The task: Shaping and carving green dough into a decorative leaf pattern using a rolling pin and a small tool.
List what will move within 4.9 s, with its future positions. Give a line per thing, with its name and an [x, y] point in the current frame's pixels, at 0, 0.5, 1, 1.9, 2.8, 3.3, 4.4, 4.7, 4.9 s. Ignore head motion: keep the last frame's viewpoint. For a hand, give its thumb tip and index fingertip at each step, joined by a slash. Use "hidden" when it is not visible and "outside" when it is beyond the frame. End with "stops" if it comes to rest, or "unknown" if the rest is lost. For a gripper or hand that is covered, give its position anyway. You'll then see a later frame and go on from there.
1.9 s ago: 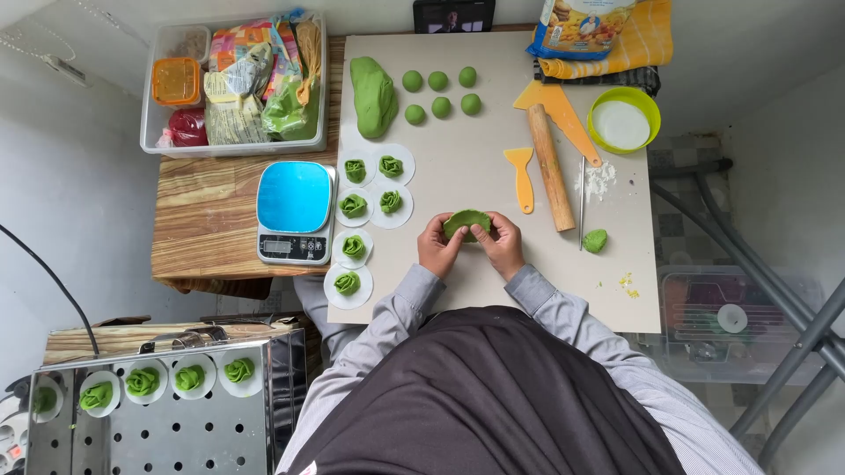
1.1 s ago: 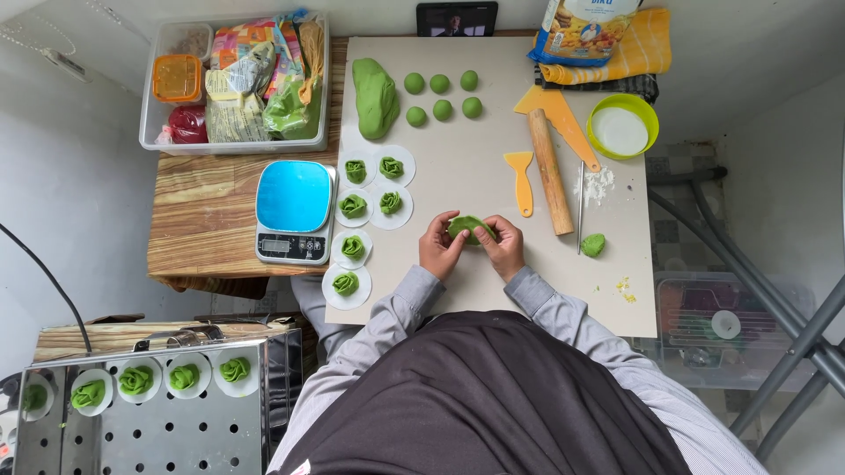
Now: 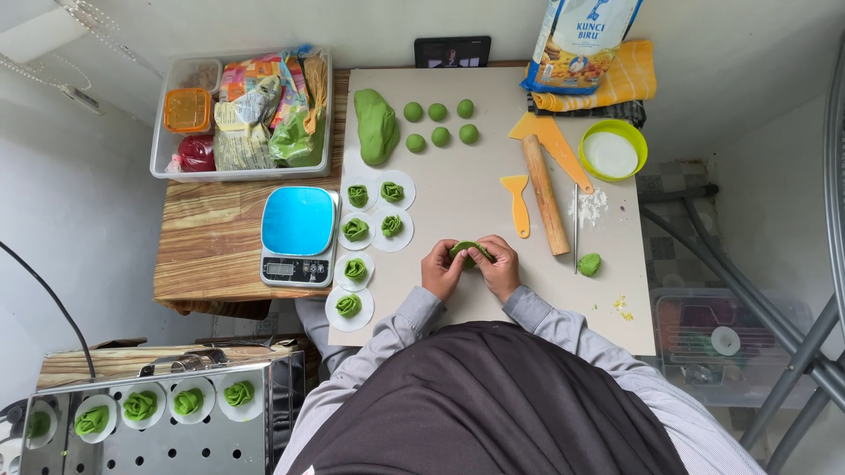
left hand: [462, 251]/[460, 247] [464, 253]/[464, 251] [465, 252]/[460, 249] [474, 260]/[469, 256] [477, 261]/[471, 254] [470, 253]/[466, 242] stops
right hand: [471, 246]/[471, 250] [473, 247]/[468, 244] [483, 246]/[475, 245] [475, 247]/[473, 247] [488, 241]/[485, 245] [479, 247]/[479, 251] [470, 252]/[479, 268] [475, 248]/[483, 268] [472, 249]/[472, 247]

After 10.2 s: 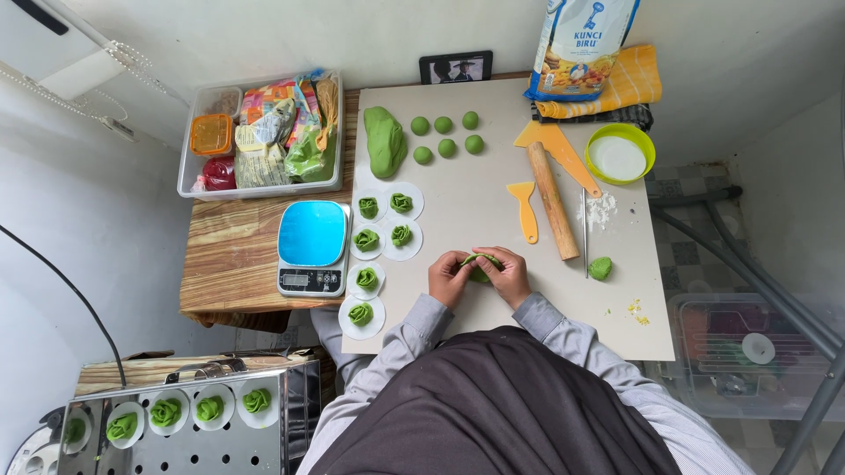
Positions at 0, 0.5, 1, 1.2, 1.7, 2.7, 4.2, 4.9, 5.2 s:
right hand: [478, 255]/[472, 251] [489, 250]/[486, 250] [480, 254]/[481, 256] [483, 253]/[484, 254] [490, 250]/[491, 253] [496, 250]/[498, 253] [477, 256]/[484, 243] [486, 255]/[486, 254] [476, 260]/[478, 244]

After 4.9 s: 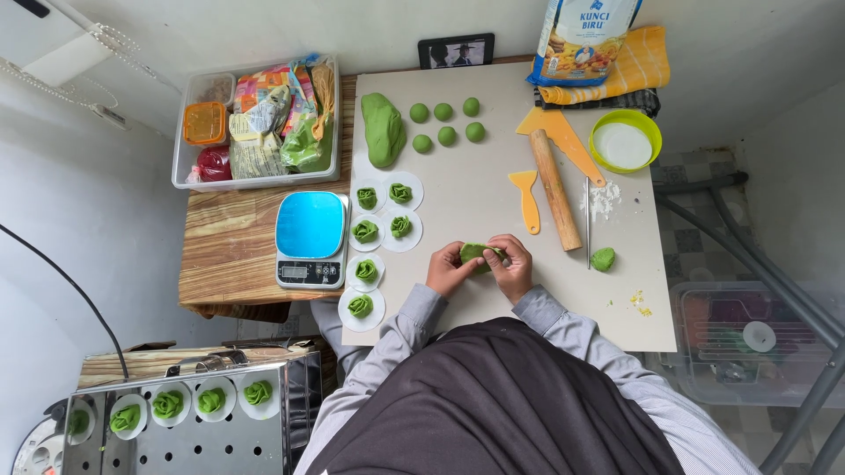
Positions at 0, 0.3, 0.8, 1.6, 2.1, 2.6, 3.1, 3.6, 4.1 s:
left hand: [480, 260]/[475, 253] [475, 256]/[469, 250] [435, 234]/[467, 220] [440, 238]/[472, 233] [440, 238]/[477, 231] [462, 248]/[478, 234] [480, 257]/[484, 235] [468, 261]/[458, 238] [477, 279]/[472, 258]
right hand: [487, 248]/[487, 247] [477, 253]/[479, 237] [476, 241]/[471, 229] [464, 266]/[459, 253] outside [685, 425]/[593, 423] [476, 263]/[479, 237] [484, 253]/[482, 238] [481, 278]/[477, 261]

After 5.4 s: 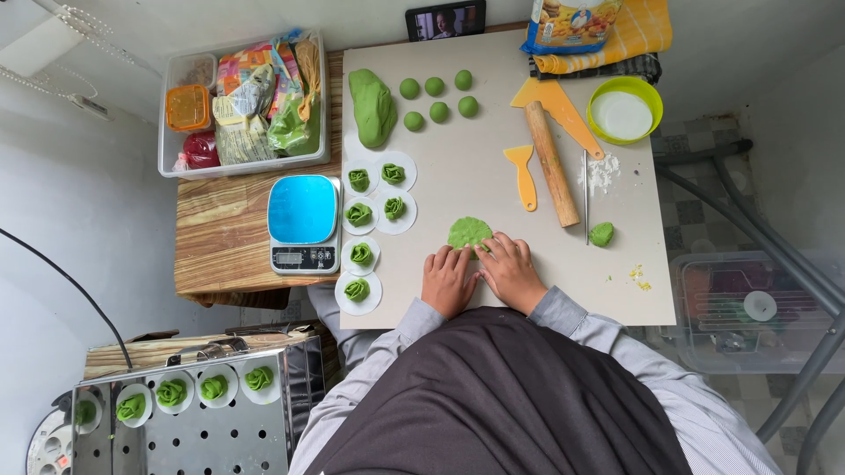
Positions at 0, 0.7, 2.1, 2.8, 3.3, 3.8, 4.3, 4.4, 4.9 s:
wooden rolling pin: [552, 164] [552, 164] [552, 164] [552, 164] [552, 164] [552, 164] [549, 165] [548, 165] [487, 215]
left hand: [477, 272]/[469, 248] [488, 275]/[466, 244] [487, 270]/[463, 237] [485, 265]/[461, 234] [487, 271]/[461, 234] [488, 278]/[463, 237] [486, 279]/[464, 241] [485, 280]/[464, 242] [450, 262]/[451, 247]
right hand: [480, 269]/[476, 248] [478, 269]/[473, 242] [465, 260]/[472, 236] [463, 256]/[470, 228] [464, 264]/[468, 229] [473, 248]/[481, 219] [545, 193]/[563, 165] [546, 193]/[561, 165] [506, 238]/[502, 208]

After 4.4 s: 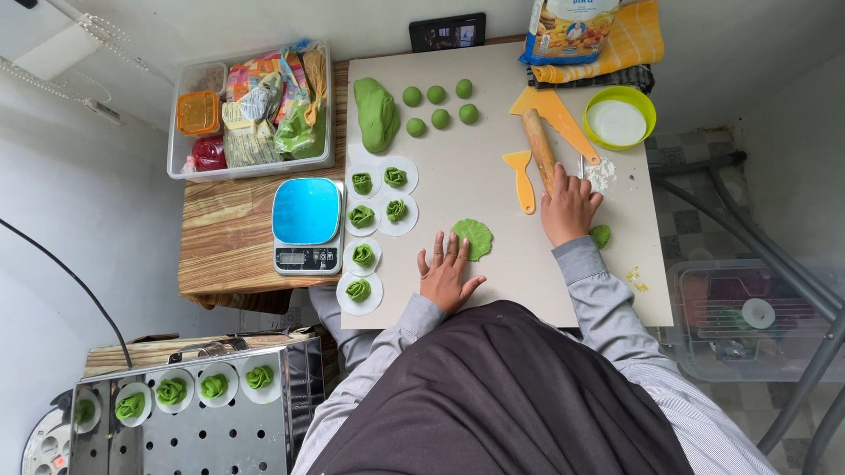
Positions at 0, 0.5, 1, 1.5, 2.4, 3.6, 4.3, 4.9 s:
wooden rolling pin: [547, 168] [487, 215] [476, 253] [470, 235] [470, 241] [466, 226] [481, 236] [478, 250]
left hand: [486, 279]/[465, 241] [451, 260]/[453, 245] [459, 235]/[441, 208] [461, 205]/[440, 177] [449, 212]/[432, 187] [448, 192]/[428, 169] [470, 221]/[456, 195] [468, 249]/[454, 217]
right hand: [544, 195]/[559, 167] [506, 237]/[502, 208] [488, 262]/[481, 243] [480, 215]/[475, 184] [481, 231]/[486, 197] [477, 204]/[483, 169] [491, 254]/[497, 229] [487, 281]/[491, 248]

